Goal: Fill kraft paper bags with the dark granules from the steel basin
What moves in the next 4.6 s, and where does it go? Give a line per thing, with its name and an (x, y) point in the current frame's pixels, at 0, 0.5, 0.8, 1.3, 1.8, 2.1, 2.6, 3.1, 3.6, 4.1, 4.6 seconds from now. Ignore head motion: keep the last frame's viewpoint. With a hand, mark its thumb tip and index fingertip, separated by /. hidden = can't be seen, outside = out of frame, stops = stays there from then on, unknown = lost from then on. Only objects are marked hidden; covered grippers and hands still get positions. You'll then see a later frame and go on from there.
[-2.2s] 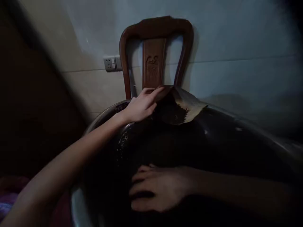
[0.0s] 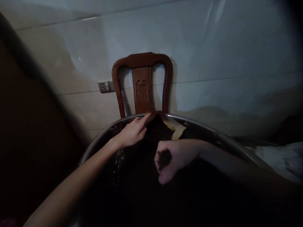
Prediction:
kraft paper bag: (162, 127) (155, 122) (153, 116) (149, 116) (160, 124) (158, 129) (159, 132) (158, 135) (156, 136) (158, 137) (161, 137)
left hand: (146, 128)/(151, 113) (142, 125)/(150, 109) (137, 115)/(144, 102) (134, 117)/(142, 103) (141, 126)/(150, 111) (139, 125)/(146, 113) (139, 128)/(147, 116) (139, 130)/(146, 118) (137, 132)/(145, 119) (137, 132)/(145, 119) (141, 132)/(148, 118)
right hand: (163, 182)/(161, 178) (152, 127)/(147, 116) (165, 123)/(161, 120) (164, 123)/(160, 123) (163, 151)/(158, 149) (148, 182)/(151, 179) (148, 190)/(149, 186) (148, 202)/(151, 197) (148, 219)/(157, 219) outside outside/(152, 208)

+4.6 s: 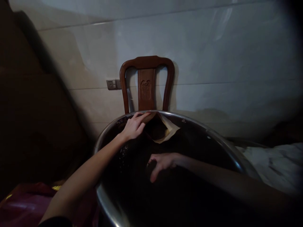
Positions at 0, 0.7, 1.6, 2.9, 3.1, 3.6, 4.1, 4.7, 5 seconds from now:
kraft paper bag: (159, 128) (165, 127) (164, 129) (164, 131) (164, 131) (167, 133) (167, 132) (166, 129) (166, 134)
left hand: (144, 123)/(150, 113) (153, 126)/(159, 113) (150, 125)/(154, 113) (150, 127)/(155, 115) (150, 127)/(155, 115) (153, 129)/(159, 117) stops
right hand: (153, 184)/(149, 177) (159, 128)/(158, 124) (141, 178)/(138, 176) (144, 195)/(158, 207) (144, 188)/(153, 201) (148, 171)/(155, 183) (150, 174)/(149, 171) (160, 137)/(159, 141) (159, 135)/(154, 130)

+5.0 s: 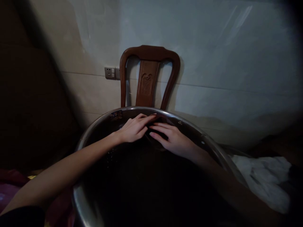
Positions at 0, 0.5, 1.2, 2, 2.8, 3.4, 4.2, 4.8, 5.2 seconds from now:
right hand: (152, 134)/(148, 128) (150, 186)/(145, 181) (146, 182)/(147, 181) (134, 194)/(128, 189) (133, 187)/(129, 182) (140, 181)/(135, 175) (142, 176)/(133, 162) (138, 178)/(133, 164) (143, 172)/(141, 171)

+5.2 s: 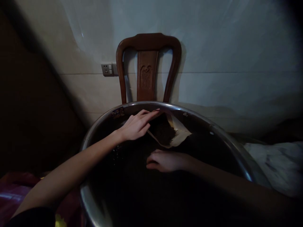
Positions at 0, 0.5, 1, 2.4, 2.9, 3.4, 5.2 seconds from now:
kraft paper bag: (167, 130) (166, 130) (167, 130) (166, 129) (165, 128) (165, 123) (166, 130)
right hand: (148, 168)/(147, 167) (148, 192)/(150, 182) (169, 222)/(162, 206) (157, 136)/(154, 127) (156, 128)/(154, 127) (158, 131)/(150, 128) (141, 202)/(154, 205)

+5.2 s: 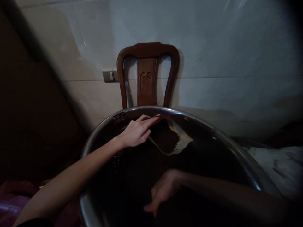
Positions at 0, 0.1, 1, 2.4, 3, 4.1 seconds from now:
right hand: (143, 213)/(158, 216) (142, 210)/(156, 215) (141, 186)/(147, 187) (147, 192)/(144, 187) (153, 203)/(155, 199) (149, 201)/(148, 195)

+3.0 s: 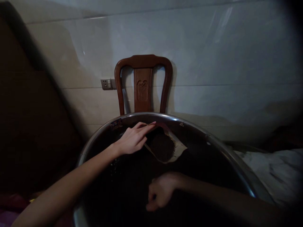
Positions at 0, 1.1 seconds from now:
right hand: (151, 214)/(152, 211) (144, 211)/(144, 205)

